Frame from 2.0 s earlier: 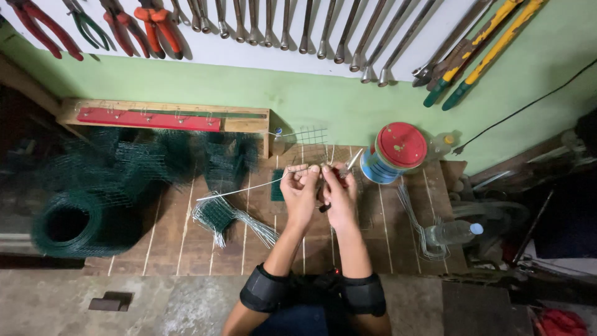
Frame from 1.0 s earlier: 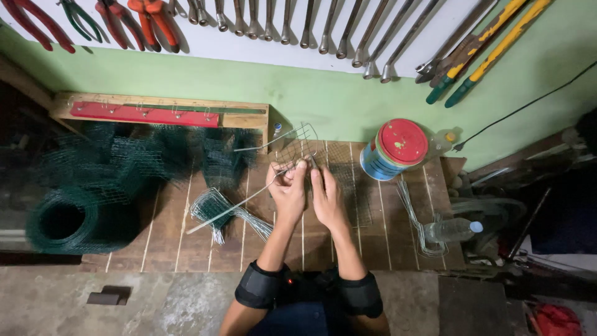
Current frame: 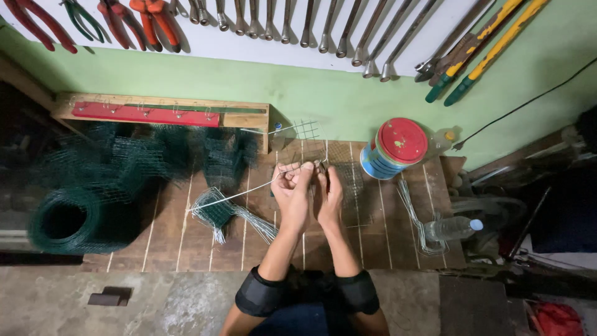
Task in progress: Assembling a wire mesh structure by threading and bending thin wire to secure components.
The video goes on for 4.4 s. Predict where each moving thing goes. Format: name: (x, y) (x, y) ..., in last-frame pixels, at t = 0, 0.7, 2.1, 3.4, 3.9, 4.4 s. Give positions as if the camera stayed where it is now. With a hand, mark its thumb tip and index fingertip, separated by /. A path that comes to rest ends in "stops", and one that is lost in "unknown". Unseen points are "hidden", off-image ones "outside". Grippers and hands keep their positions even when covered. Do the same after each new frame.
wire mesh panel with bent wire frame: (300, 145) (300, 146) (299, 145) (309, 154) stops
red-handled needle-nose pliers: (322, 172) (322, 173) (322, 171) (342, 170) (341, 170) (347, 167)
left hand: (308, 166)/(299, 168) (307, 169)/(300, 170) (305, 169)/(297, 170) (311, 173)/(304, 175) (312, 172)/(301, 177) (315, 175)/(307, 180)
right hand: (321, 172)/(318, 173) (322, 173)/(315, 169) (320, 173)/(316, 171) (328, 172)/(336, 163) stops

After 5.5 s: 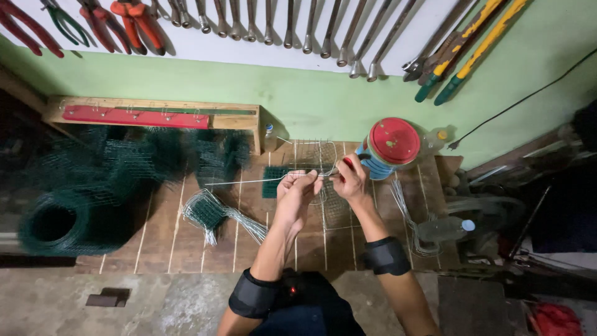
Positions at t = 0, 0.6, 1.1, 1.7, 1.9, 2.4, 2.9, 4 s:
wire mesh panel with bent wire frame: (310, 157) (335, 144) (346, 151) (355, 157) (353, 157) (346, 146) (344, 143) (347, 141)
red-handled needle-nose pliers: (343, 166) (347, 182) (357, 186) (361, 187) (360, 186) (355, 180) (360, 173) (368, 172)
left hand: (313, 174)/(307, 176) (336, 158)/(325, 163) (346, 163)/(335, 171) (348, 164)/(342, 173) (346, 164)/(335, 176) (348, 161)/(339, 168) (350, 161)/(340, 162) (355, 162)/(346, 162)
right hand: (327, 174)/(336, 161) (354, 172)/(346, 180) (362, 170)/(353, 194) (367, 172)/(355, 198) (364, 172)/(355, 195) (360, 172)/(348, 178) (361, 174)/(355, 165) (369, 174)/(365, 174)

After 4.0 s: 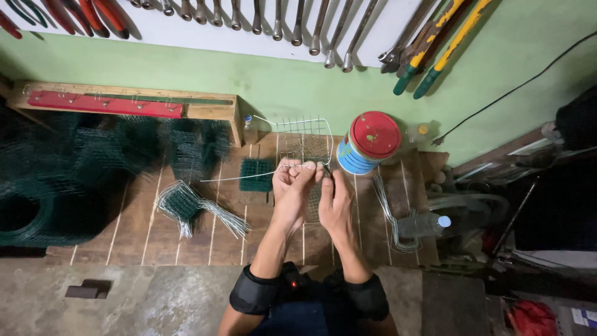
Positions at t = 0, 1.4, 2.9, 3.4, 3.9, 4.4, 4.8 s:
wire mesh panel with bent wire frame: (304, 143) (269, 130) (257, 145) (256, 143) (258, 146) (270, 153) (276, 157)
red-handled needle-nose pliers: (326, 175) (303, 149) (288, 171) (279, 182) (282, 185) (289, 188) (295, 182)
left hand: (310, 165)/(302, 165) (236, 150)/(233, 142) (226, 177)/(216, 126) (226, 177)/(208, 122) (223, 180)/(212, 126) (227, 188)/(219, 133) (234, 193)/(232, 137)
right hand: (327, 177)/(324, 178) (291, 146)/(290, 150) (283, 162)/(278, 163) (261, 180)/(262, 173) (264, 182)/(266, 174) (276, 181)/(279, 177) (280, 171)/(294, 168)

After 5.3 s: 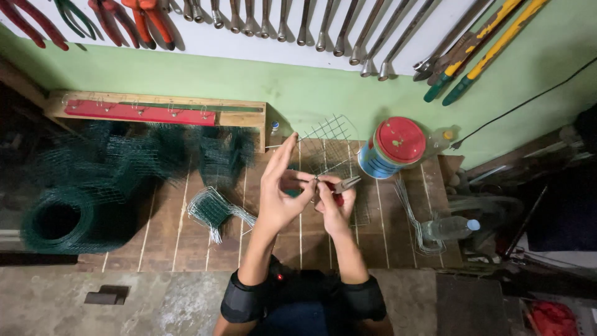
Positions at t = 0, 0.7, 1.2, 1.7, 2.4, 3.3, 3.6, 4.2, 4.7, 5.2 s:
wire mesh panel with bent wire frame: (326, 147) (321, 145) (320, 141) (324, 145) (345, 138) (385, 143) (388, 148) (391, 145) (386, 148) (385, 150)
red-handled needle-nose pliers: (340, 191) (333, 183) (318, 185) (320, 185) (345, 180) (377, 180) (380, 183) (391, 178) (375, 180) (377, 181)
left hand: (310, 181)/(294, 135) (305, 182)/(289, 137) (304, 176)/(284, 140) (309, 177)/(290, 141) (336, 176)/(318, 129) (367, 180)/(357, 128) (366, 185)/(360, 133) (375, 182)/(361, 133) (381, 177)/(375, 153) (376, 179)/(368, 152)
right hand: (322, 186)/(321, 179) (327, 181)/(317, 176) (320, 185)/(314, 180) (321, 187)/(317, 183) (345, 181)/(342, 175) (372, 178)/(372, 177) (376, 181)/(372, 173) (383, 180)/(385, 171) (379, 189)/(375, 179) (381, 188)/(377, 183)

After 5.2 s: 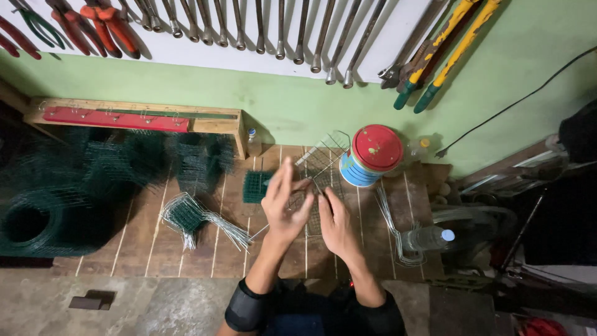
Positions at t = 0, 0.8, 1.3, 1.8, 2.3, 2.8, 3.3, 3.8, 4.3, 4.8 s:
wire mesh panel with bent wire frame: (321, 159) (328, 157) (317, 156) (287, 159) (283, 136) (276, 144) (267, 149) (263, 148) (258, 154) (276, 148)
red-handled needle-nose pliers: (320, 191) (327, 194) (319, 193) (321, 184) (310, 170) (293, 182) (287, 184) (284, 181) (282, 186) (298, 177)
left hand: (310, 189)/(290, 162) (302, 202)/(284, 148) (290, 197)/(271, 143) (254, 191)/(241, 132) (248, 171)/(235, 171) (256, 172)/(247, 180) (255, 178)/(245, 157) (249, 176)/(242, 162) (246, 175)/(242, 169) (261, 171)/(253, 160)
right hand: (322, 199)/(322, 193) (324, 194)/(324, 182) (314, 193)/(316, 184) (322, 175)/(310, 174) (304, 155)/(297, 164) (292, 167)/(284, 170) (283, 167)/(278, 184) (274, 173)/(268, 182) (272, 175)/(271, 189) (289, 170)/(289, 186)

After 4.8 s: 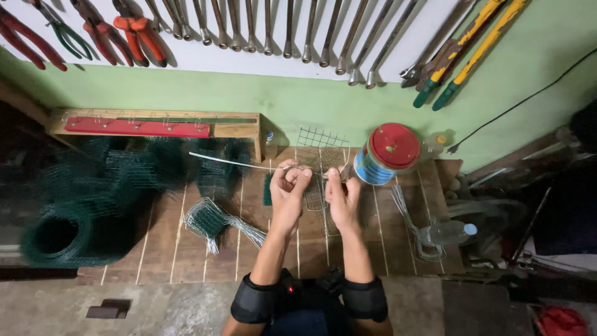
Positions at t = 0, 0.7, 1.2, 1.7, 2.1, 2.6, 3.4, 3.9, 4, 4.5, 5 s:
wire mesh panel with bent wire frame: (321, 151) (361, 161) (355, 148) (355, 152) (356, 154) (363, 166) (354, 164) (341, 163) (335, 158) (315, 159) (308, 159)
red-handled needle-nose pliers: (342, 178) (385, 176) (377, 172) (369, 178) (367, 179) (373, 194) (360, 179) (342, 184) (339, 181) (330, 189) (320, 188)
left hand: (307, 173)/(298, 162) (353, 186)/(353, 176) (356, 172)/(357, 155) (358, 175)/(357, 158) (358, 179)/(357, 161) (355, 196)/(360, 172) (352, 182)/(352, 172) (334, 178)/(336, 167) (332, 178)/(324, 159) (317, 189)/(302, 151) (305, 189)/(294, 149)
right hand: (333, 172)/(333, 187) (375, 172)/(370, 179) (381, 177)/(371, 176) (368, 179)/(364, 181) (366, 180)/(364, 182) (368, 192)/(368, 182) (363, 184)/(361, 183) (344, 185)/(336, 187) (342, 186)/(336, 187) (327, 189)/(332, 188) (318, 191)/(316, 181)

